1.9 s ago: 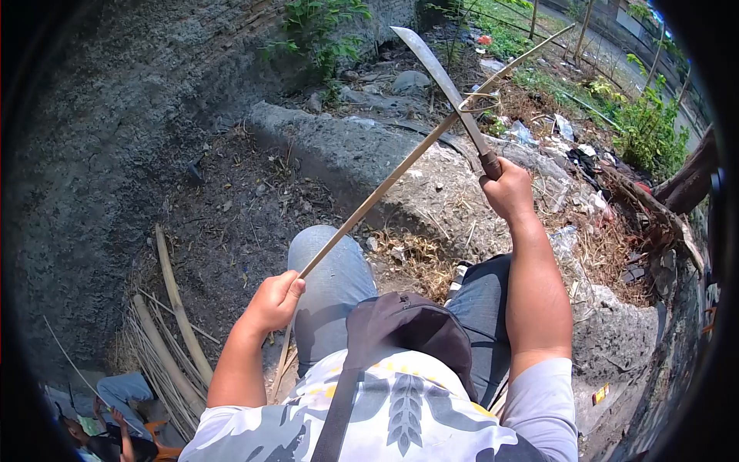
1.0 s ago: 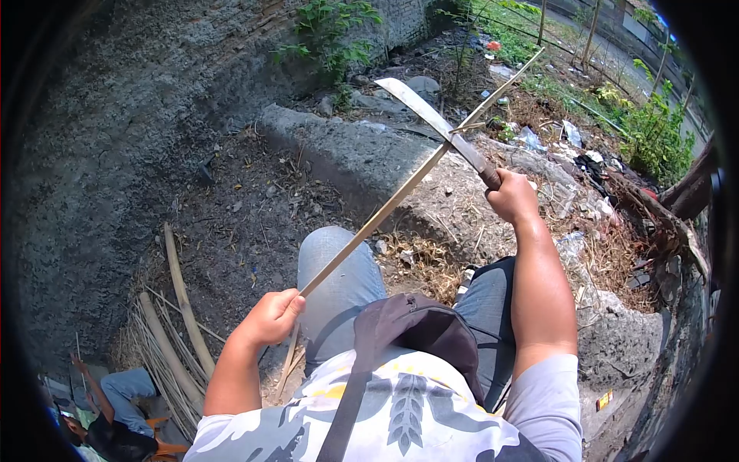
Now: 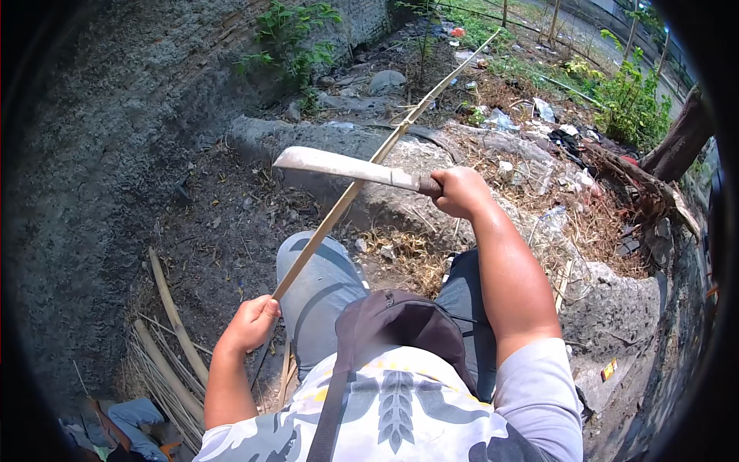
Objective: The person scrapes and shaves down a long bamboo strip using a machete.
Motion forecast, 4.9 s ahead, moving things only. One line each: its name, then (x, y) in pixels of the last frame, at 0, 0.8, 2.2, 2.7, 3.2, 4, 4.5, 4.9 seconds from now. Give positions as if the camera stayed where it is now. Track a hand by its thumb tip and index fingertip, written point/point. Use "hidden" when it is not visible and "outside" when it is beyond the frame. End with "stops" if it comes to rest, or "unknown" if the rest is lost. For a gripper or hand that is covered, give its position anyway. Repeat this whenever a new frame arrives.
machete with wooden handle: (360, 170) (328, 215) (308, 238) (348, 149) (315, 225) (363, 134) (324, 194) (448, 90)
long thin bamboo strip: (372, 163) (349, 162) (366, 158) (355, 171) (357, 158) (366, 175) (360, 166) (368, 172)
left hand: (276, 301)/(275, 318) (285, 301)/(290, 313) (317, 325)/(307, 311) (308, 330)/(299, 313) (312, 333)/(302, 317) (300, 354)/(291, 339) (301, 351)/(290, 337) (284, 367)/(272, 355)
right hand: (442, 197)/(437, 188) (412, 220)/(414, 205) (397, 228)/(402, 215) (431, 187)/(431, 179) (407, 218)/(413, 207) (443, 181)/(443, 172) (419, 205)/(423, 196) (461, 163)/(466, 164)

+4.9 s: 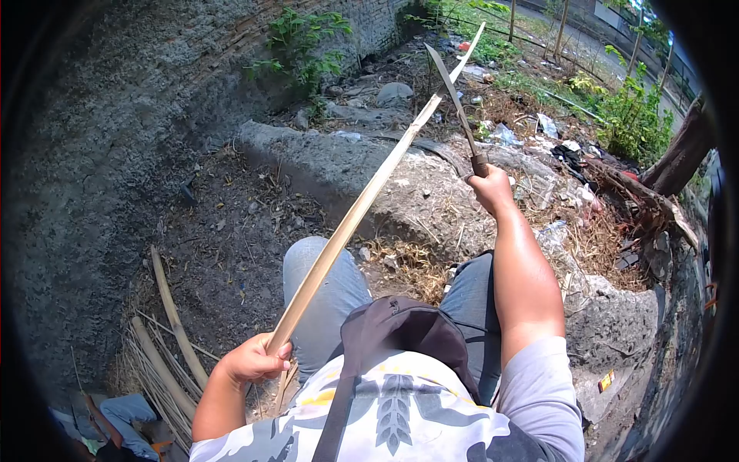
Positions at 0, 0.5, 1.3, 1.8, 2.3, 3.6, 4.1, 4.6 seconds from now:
machete with wooden handle: (457, 105) (386, 117) (347, 186) (343, 152) (322, 215) (321, 230) (335, 176) (380, 128)
long thin bamboo strip: (379, 181) (399, 174) (377, 178) (343, 188) (360, 172) (349, 176) (370, 165) (360, 180)
left hand: (289, 367)/(277, 355) (320, 337)/(306, 330) (310, 310)/(293, 303) (307, 312)/(289, 313) (312, 293)/(298, 297) (310, 273)/(301, 277) (324, 272)/(314, 278) (306, 292)/(297, 299)
right hand: (467, 176)/(472, 177) (441, 184)/(453, 182) (434, 214)/(432, 207) (413, 201)/(408, 192) (421, 220)/(420, 209) (407, 227)/(406, 216) (420, 211)/(420, 200) (428, 195)/(431, 187)

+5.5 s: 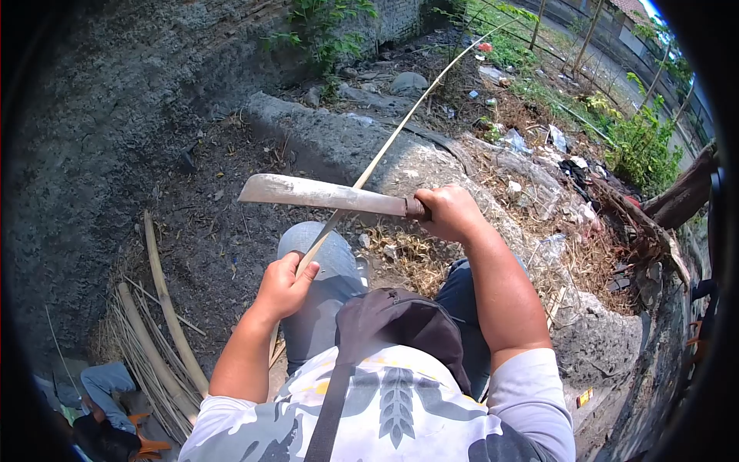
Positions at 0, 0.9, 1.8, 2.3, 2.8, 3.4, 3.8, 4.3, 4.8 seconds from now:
machete with wooden handle: (335, 196) (394, 122) (333, 197) (391, 122) (403, 122) (392, 124) (339, 186) (333, 199) (376, 142)
long thin bamboo strip: (381, 152) (387, 165) (390, 152) (381, 153) (386, 155) (384, 158) (396, 152) (397, 154) (380, 157)
left hand: (317, 265)/(305, 272) (304, 279)/(292, 282) (325, 259)/(313, 270) (315, 268)/(307, 277) (329, 292)/(313, 288) (328, 298)/(316, 289) (335, 291)/(323, 283) (339, 285)/(326, 277) (329, 293)/(319, 284)
right hand: (424, 218)/(424, 207) (437, 190)/(438, 182) (421, 219)/(424, 207) (442, 192)/(442, 184) (446, 193)/(443, 186) (446, 192)/(443, 181) (431, 221)/(426, 209) (429, 225)/(427, 212) (447, 200)/(445, 191)

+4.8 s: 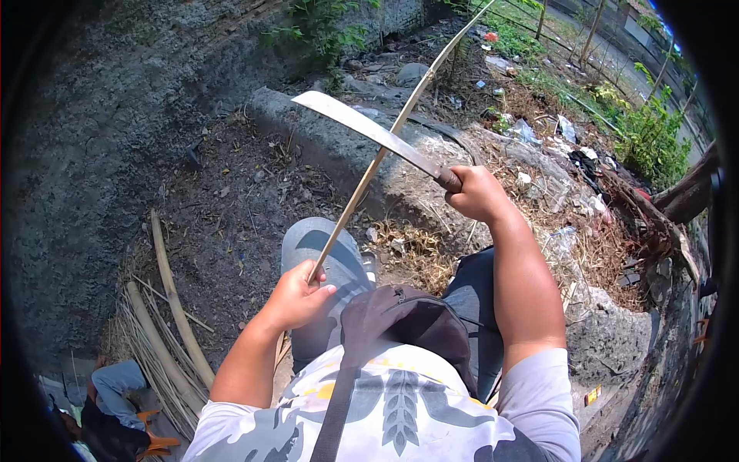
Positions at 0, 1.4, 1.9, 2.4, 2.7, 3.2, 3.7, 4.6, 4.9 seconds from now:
machete with wooden handle: (379, 134) (389, 124) (323, 234) (346, 150) (370, 142) (323, 197) (349, 150) (329, 213) (351, 166)
long thin bamboo strip: (383, 150) (383, 155) (373, 160) (385, 159) (368, 175) (358, 155) (360, 170) (394, 158) (398, 153)
left hand: (333, 291)/(322, 282) (323, 312)/(312, 301) (316, 313)/(301, 305) (308, 323)/(296, 313) (269, 322)/(261, 316) (306, 319)/(289, 311) (310, 321)/(293, 311) (328, 317)/(310, 305) (329, 308)/(312, 297)
right hand: (454, 194)/(452, 184) (452, 188)/(455, 181) (419, 230)/(420, 220) (426, 205)/(424, 192) (449, 194)/(446, 184) (422, 215)/(424, 203) (436, 209)/(433, 196) (428, 219)/(425, 207) (440, 207)/(435, 195)

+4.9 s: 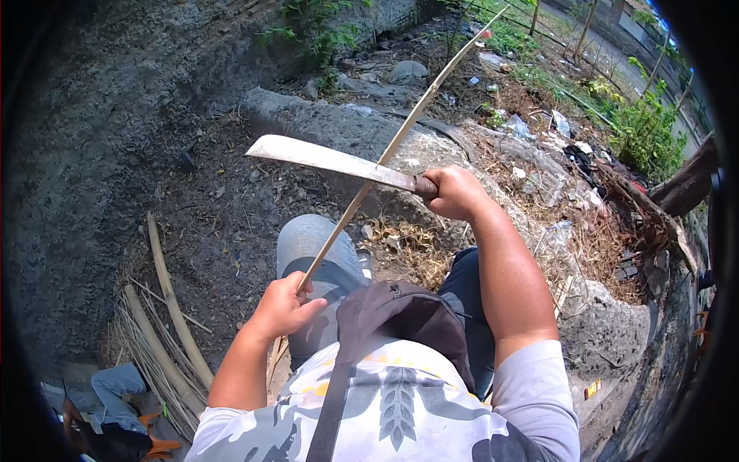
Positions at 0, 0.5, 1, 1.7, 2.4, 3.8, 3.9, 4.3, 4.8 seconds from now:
machete with wooden handle: (344, 163) (347, 171) (348, 165) (330, 196) (337, 179) (347, 176) (377, 130) (330, 198) (406, 119)
long thin bamboo strip: (390, 149) (390, 156) (391, 143) (394, 149) (359, 140) (382, 159) (367, 157) (371, 153) (385, 167)
left hand: (324, 304)/(308, 293) (321, 304)/(301, 295) (319, 294)/(300, 286) (329, 295)/(310, 286) (328, 295)/(311, 283) (316, 313)/(299, 301) (311, 315)/(293, 302) (319, 308)/(301, 297) (314, 314)/(299, 304)
right hand: (433, 201)/(428, 190) (437, 198)/(437, 189) (429, 204)/(432, 192) (418, 215)/(417, 203) (421, 212)/(426, 201) (428, 214)/(426, 201) (437, 192)/(442, 181) (416, 225)/(415, 214) (442, 188)/(448, 182)

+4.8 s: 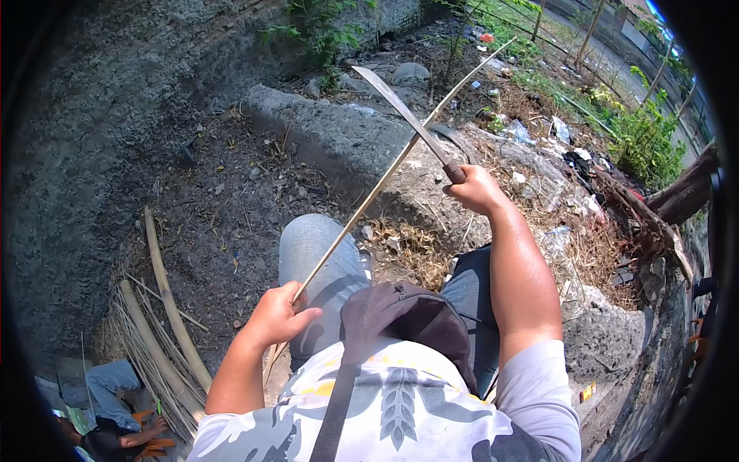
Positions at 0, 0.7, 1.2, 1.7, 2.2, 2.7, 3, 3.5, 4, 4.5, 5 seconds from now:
machete with wooden handle: (413, 121) (368, 153) (374, 142) (367, 154) (332, 223) (360, 157) (375, 148) (488, 106) (494, 95) (499, 97) (504, 102)
long thin bamboo strip: (393, 169) (395, 152) (381, 174) (377, 180) (380, 183) (374, 182) (380, 184) (346, 169) (368, 173) (412, 194) (422, 202)
left hand: (318, 314)/(302, 304) (302, 292)/(296, 283) (298, 300)/(289, 302) (284, 307)/(275, 306) (289, 309)/(279, 306) (284, 318)/(275, 318) (281, 320)/(273, 319) (259, 326)/(254, 325) (274, 329)/(268, 326) (282, 342)/(275, 332) (282, 337)/(277, 309)
right hand: (447, 191)/(453, 185) (437, 206)/(440, 198) (435, 195)/(438, 186) (447, 192)/(448, 185) (422, 224)/(421, 213) (438, 205)/(438, 193) (451, 195)/(448, 186) (474, 166)/(482, 169) (466, 154)/(472, 158) (462, 154)/(461, 150) (464, 154)/(456, 149)

